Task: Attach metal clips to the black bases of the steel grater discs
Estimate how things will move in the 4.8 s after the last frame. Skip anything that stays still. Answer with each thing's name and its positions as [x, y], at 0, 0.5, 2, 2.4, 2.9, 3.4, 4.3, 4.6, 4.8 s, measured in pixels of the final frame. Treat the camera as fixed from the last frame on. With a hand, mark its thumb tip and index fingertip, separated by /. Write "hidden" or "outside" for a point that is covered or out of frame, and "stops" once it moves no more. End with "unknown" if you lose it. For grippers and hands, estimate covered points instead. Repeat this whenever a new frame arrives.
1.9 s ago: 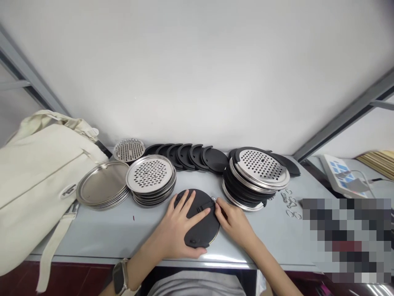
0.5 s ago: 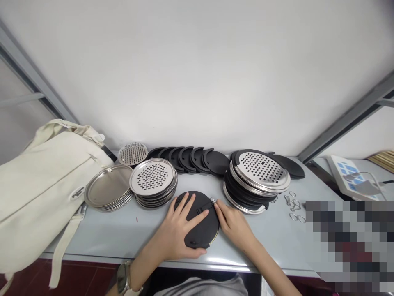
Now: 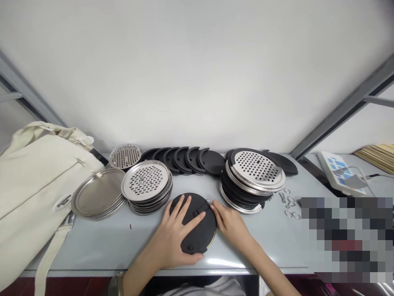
right hand: [213, 207]/[211, 213] [214, 206]/[212, 215] [212, 208]/[208, 205] [212, 208]/[208, 208] [212, 207]/[204, 206] [211, 208]/[207, 213] [211, 208]/[209, 215] stops

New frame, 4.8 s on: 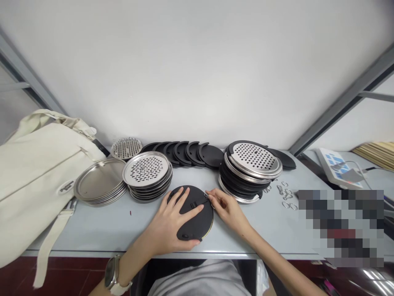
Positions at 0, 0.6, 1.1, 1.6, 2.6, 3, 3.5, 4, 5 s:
grater disc with black base: [191, 214] [194, 218] [195, 221] [193, 216] [194, 216] hidden hidden hidden [194, 215]
left hand: [194, 241]/[203, 206] [205, 242]/[207, 207] [206, 242]/[208, 207] [198, 240]/[206, 206] [196, 244]/[206, 207] unknown
right hand: [209, 195]/[208, 203] [211, 196]/[209, 201] [210, 199]/[208, 200] [215, 195]/[210, 191] [218, 205]/[209, 196] [217, 203]/[208, 195] [216, 204]/[206, 193] [218, 202]/[208, 196] [217, 203]/[210, 195]

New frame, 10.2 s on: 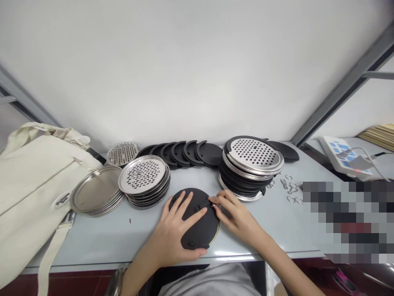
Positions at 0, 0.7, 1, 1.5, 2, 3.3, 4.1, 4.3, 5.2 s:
right hand: [217, 206]/[208, 202] [218, 203]/[207, 197] [218, 202]/[208, 197] [216, 205]/[207, 196] [216, 203]/[208, 192] [217, 204]/[208, 192] [216, 203]/[206, 195] stops

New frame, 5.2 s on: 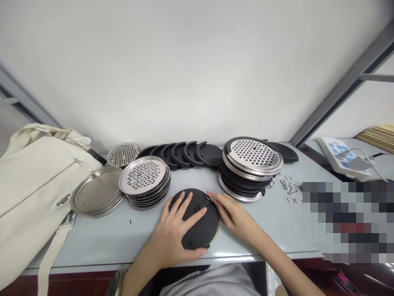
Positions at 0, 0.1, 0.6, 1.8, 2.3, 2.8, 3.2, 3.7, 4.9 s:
small metal clip: [211, 199] [211, 198] [212, 199] hidden [228, 217] [223, 213] [223, 214] [225, 215] [228, 210]
right hand: [217, 204]/[205, 195] [216, 204]/[205, 195] [217, 205]/[206, 195] [215, 210]/[206, 200] [230, 222]/[235, 220] [232, 212]/[229, 214] [229, 214]/[223, 212] [225, 218]/[220, 215] [233, 204]/[232, 201]

